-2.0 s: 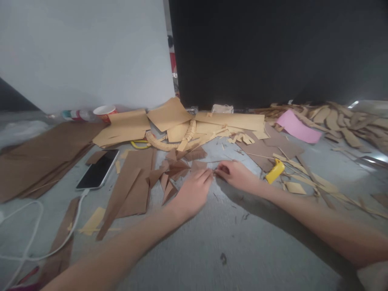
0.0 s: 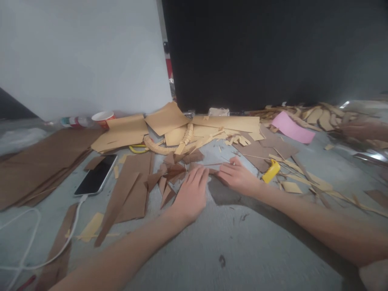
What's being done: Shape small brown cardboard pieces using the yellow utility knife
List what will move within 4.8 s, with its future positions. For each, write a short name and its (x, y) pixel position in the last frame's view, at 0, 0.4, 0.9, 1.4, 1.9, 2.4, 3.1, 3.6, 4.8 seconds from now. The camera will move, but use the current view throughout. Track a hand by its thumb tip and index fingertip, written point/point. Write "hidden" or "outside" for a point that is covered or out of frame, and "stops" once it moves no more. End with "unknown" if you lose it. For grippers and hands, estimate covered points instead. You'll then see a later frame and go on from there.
left hand: (200, 188)/(209, 173) (200, 190)/(212, 178) (200, 189)/(212, 178) (200, 189)/(213, 177) (200, 188)/(214, 178) (202, 189)/(213, 176) (204, 188)/(216, 180) stops
right hand: (220, 174)/(220, 178) (219, 178)/(214, 181) (214, 171)/(219, 177) (214, 171)/(219, 176) (216, 176)/(216, 177) (218, 176)/(230, 187) (217, 165)/(219, 170) (216, 171)/(219, 174) (222, 179)/(222, 183)

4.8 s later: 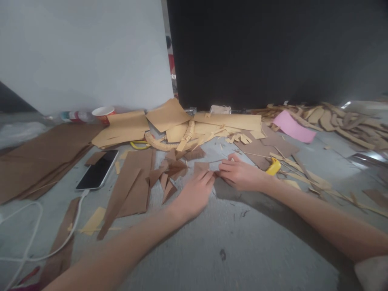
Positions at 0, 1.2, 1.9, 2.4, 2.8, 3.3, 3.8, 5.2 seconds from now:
left hand: (206, 186)/(216, 178) (200, 181)/(214, 170) (209, 177)/(213, 169) (209, 173)/(205, 184) (210, 174)/(205, 186) (208, 171)/(206, 182) (208, 175)/(208, 181) (209, 173)/(209, 180)
right hand: (223, 176)/(223, 180) (220, 177)/(220, 180) (217, 170)/(217, 175) (214, 173)/(215, 178) (213, 175)/(215, 182) (216, 170)/(213, 172) (216, 173)/(212, 176) (211, 177)/(211, 175)

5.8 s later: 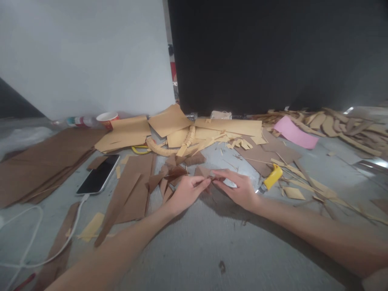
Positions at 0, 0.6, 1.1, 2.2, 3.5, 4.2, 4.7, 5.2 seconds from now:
left hand: (211, 180)/(211, 192) (213, 183)/(211, 195) (213, 184)/(207, 196) (212, 182)/(201, 191) (212, 180)/(207, 190) (212, 181)/(206, 194) stops
right hand: (216, 182)/(211, 175) (217, 184)/(212, 182) (217, 185)/(213, 184) (209, 193)/(216, 196) (211, 187)/(216, 193) (211, 188)/(215, 194) (212, 185)/(217, 196) (213, 183)/(217, 197)

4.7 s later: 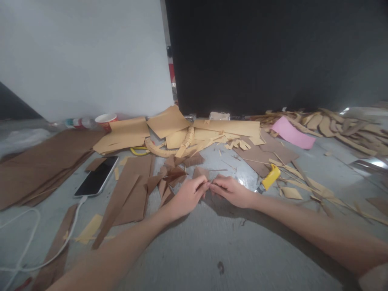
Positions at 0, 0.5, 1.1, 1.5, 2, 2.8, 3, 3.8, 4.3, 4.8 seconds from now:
tiny brown cardboard strip: (210, 184) (210, 184) (211, 185) (208, 184) (210, 181) (216, 171) (215, 171) (213, 171) (213, 171) (212, 174)
folded dark brown cardboard piece: (176, 174) (176, 174) (176, 174) hidden hidden (208, 176) (208, 176) (204, 179) stops
small flat brown cardboard piece: (201, 173) (201, 173) (201, 173) (201, 173) (206, 180) (213, 189) stops
left hand: (210, 183)/(204, 195) (210, 182)/(204, 195) (210, 182)/(204, 196) (194, 175)/(196, 161) (197, 178)/(200, 173) (206, 182)/(209, 178) (206, 182)/(209, 178) (212, 183)/(212, 170) (208, 178)/(207, 167) (209, 179)/(210, 170)
right hand: (210, 186)/(216, 196) (211, 183)/(216, 197) (210, 189)/(215, 193) (210, 186)/(215, 190) (210, 182)/(210, 183) (220, 172)/(218, 172) (218, 173)/(214, 175) (218, 175)/(213, 173) (216, 174)/(213, 170) (215, 177)/(212, 178)

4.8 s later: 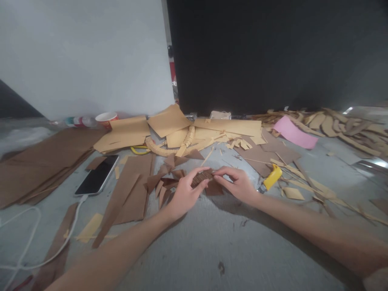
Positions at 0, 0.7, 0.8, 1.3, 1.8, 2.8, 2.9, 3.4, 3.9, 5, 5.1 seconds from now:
folded dark brown cardboard piece: (202, 177) (209, 183) (209, 183) (208, 183) (208, 184) (202, 179) (202, 179) (202, 181) (205, 181) (210, 183) (210, 184)
left hand: (210, 179)/(210, 169) (211, 186)/(216, 176) (211, 186)/(216, 176) (211, 186)/(215, 177) (212, 187)/(215, 177) (209, 177)/(211, 170) (208, 177)/(211, 172) (210, 178)/(211, 174) (211, 181)/(212, 174) (212, 185)/(217, 180) (212, 185)/(217, 179)
right hand: (216, 176)/(212, 177) (215, 174)/(217, 185) (215, 174)/(216, 182) (214, 178)/(215, 183) (213, 178)/(216, 187) (215, 177)/(216, 180) (216, 177)/(216, 179) (215, 180)/(214, 179) (215, 180)/(213, 182) stops

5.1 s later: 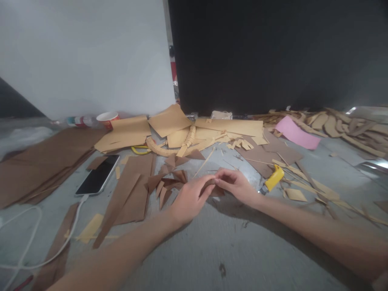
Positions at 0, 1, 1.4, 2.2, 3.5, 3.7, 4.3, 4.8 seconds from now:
folded dark brown cardboard piece: (211, 184) (208, 184) (207, 182) (212, 184) (220, 151) stops
small flat brown cardboard piece: (218, 192) (218, 192) (218, 192) (218, 192) (214, 189) (212, 183) (209, 179) (208, 182)
left hand: (213, 186)/(218, 179) (210, 184)/(210, 177) (208, 184)/(208, 177) (212, 187)/(214, 184) (206, 181)/(211, 176) (213, 183)/(214, 182) (209, 177)/(206, 175) (210, 179)/(209, 180)

